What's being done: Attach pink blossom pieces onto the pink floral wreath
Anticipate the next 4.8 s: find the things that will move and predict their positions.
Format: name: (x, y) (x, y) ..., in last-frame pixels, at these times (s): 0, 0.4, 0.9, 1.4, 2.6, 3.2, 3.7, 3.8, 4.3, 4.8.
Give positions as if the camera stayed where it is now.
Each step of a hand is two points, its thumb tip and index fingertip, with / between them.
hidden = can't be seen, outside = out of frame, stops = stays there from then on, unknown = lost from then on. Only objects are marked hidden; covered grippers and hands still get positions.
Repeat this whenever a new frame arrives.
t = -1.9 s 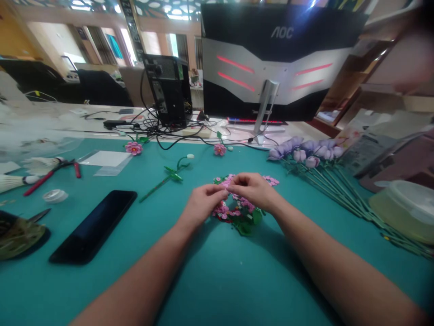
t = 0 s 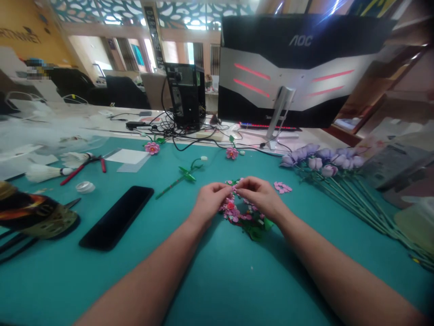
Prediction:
small pink blossom assembly: (233, 189) (233, 190) (234, 191) (234, 191) (232, 193) (232, 193) (232, 194) (232, 194) (225, 191) (223, 189)
left hand: (235, 188)/(233, 191) (236, 190)/(234, 191) (237, 191)/(235, 191) (237, 193)/(235, 191) (234, 195)/(233, 198) (233, 196)/(232, 197) (234, 197)/(233, 197) (234, 197)/(232, 198) (226, 186)/(224, 187) (225, 186)/(223, 186)
right hand: (237, 191)/(237, 190) (235, 190)/(238, 189) (235, 191)/(238, 190) (235, 191)/(238, 190) (237, 194)/(232, 194) (237, 195)/(233, 197) (237, 195)/(233, 199) (236, 195)/(233, 198) (249, 189)/(245, 190) (238, 199)/(229, 198)

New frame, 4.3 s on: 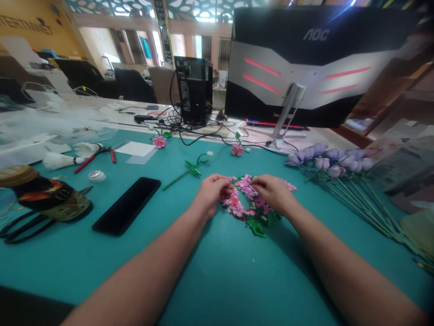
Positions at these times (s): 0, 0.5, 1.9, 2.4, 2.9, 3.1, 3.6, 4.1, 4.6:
left hand: (232, 181)/(229, 182) (231, 180)/(229, 181) (236, 184)/(234, 185) (236, 185)/(234, 186) (236, 189)/(235, 189) stops
right hand: (254, 185)/(249, 186) (242, 194)/(233, 193) (245, 198)/(246, 202) (248, 199)/(246, 203) (248, 192)/(245, 195) (250, 194)/(247, 196) (250, 203)/(249, 205) (249, 201)/(247, 202) (246, 190)/(243, 191)

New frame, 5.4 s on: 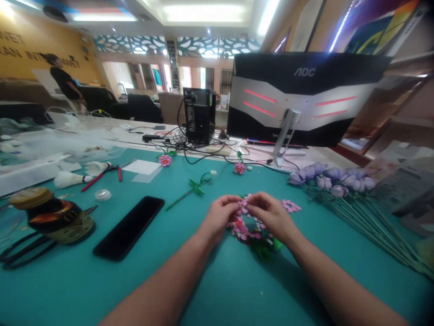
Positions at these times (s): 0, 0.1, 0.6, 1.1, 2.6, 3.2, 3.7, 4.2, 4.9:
left hand: (242, 206)/(242, 202) (243, 205)/(241, 202) (246, 207)/(242, 206) (246, 208)/(243, 207) (245, 210)/(243, 209) (244, 212)/(241, 210) (245, 213)/(242, 213) stops
right hand: (246, 207)/(247, 205) (246, 207)/(248, 206) (244, 209)/(247, 207) (243, 207)/(246, 207) (244, 207)/(245, 208) (246, 211)/(243, 210) (248, 211)/(247, 216) stops

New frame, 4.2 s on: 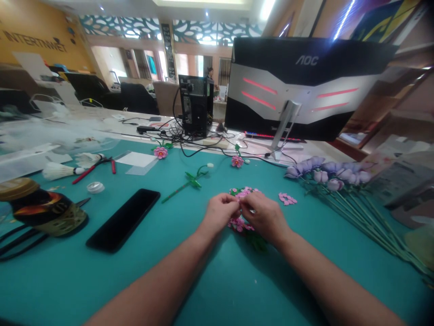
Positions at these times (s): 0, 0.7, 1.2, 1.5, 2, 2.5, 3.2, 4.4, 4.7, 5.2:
small pink blossom assembly: (239, 201) (240, 202) (239, 200) (233, 198) (231, 195) (233, 196) (235, 198) (239, 196) stops
left hand: (241, 205)/(239, 204) (242, 206)/(239, 205) (241, 203)/(238, 202) (236, 199)/(233, 197) (235, 198)/(232, 194) (235, 199)/(236, 192) (238, 202)/(237, 196) (240, 198)/(238, 193) (241, 198)/(237, 196) (243, 199)/(241, 198)
right hand: (245, 203)/(243, 207) (245, 204)/(243, 209) (244, 200)/(239, 198) (258, 191)/(253, 189) (247, 204)/(242, 206) (240, 208)/(236, 208) (246, 212)/(245, 214) (244, 199)/(243, 195) stops

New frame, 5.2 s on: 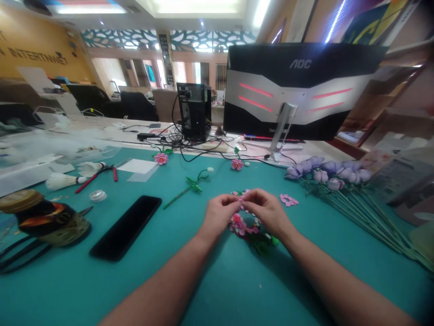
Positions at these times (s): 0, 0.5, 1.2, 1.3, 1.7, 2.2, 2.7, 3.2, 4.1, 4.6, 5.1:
small pink blossom assembly: (241, 200) (241, 200) (241, 202) (241, 201) (242, 201) (242, 202) (240, 203) (240, 203) (230, 198) (232, 199) (236, 199)
left hand: (244, 202)/(242, 201) (245, 203)/(244, 201) (243, 205)/(241, 205) (244, 205)/(241, 205) (244, 205)/(241, 205) (243, 206)/(242, 206) (243, 206)/(240, 205) (244, 206)/(242, 205) (234, 193)/(230, 197) (236, 196)/(234, 195) (237, 198)/(236, 195)
right hand: (242, 202)/(244, 201) (242, 202)/(246, 201) (241, 203)/(242, 202) (241, 204)/(243, 203) (242, 204)/(243, 204) (245, 204)/(242, 205) (245, 204)/(242, 205) (245, 205)/(240, 204) (253, 203)/(248, 204) (249, 210)/(250, 210) (249, 213)/(251, 213)

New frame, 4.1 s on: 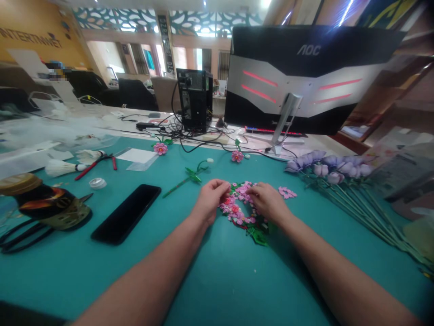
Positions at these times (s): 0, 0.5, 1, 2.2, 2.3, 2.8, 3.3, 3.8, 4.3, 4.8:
small pink blossom assembly: (228, 188) (230, 189) (234, 189) (240, 191) (239, 191) (241, 191) (238, 192) (238, 195) (237, 192) (232, 189)
left hand: (232, 183)/(229, 187) (234, 186)/(232, 186) (236, 188)/(234, 185) (242, 191)/(239, 190) (242, 191)/(240, 190) (243, 193)/(242, 191) (244, 191)/(240, 192) (242, 193)/(239, 195) (241, 193)/(239, 190) (233, 190)/(232, 188)
right hand: (251, 194)/(246, 195) (247, 201)/(248, 201) (247, 203)/(249, 203) (240, 192)/(244, 192) (240, 192)/(244, 193) (241, 193)/(246, 195) (240, 193)/(241, 191) (240, 195)/(238, 194) (238, 192)/(241, 191) (250, 204)/(246, 207)

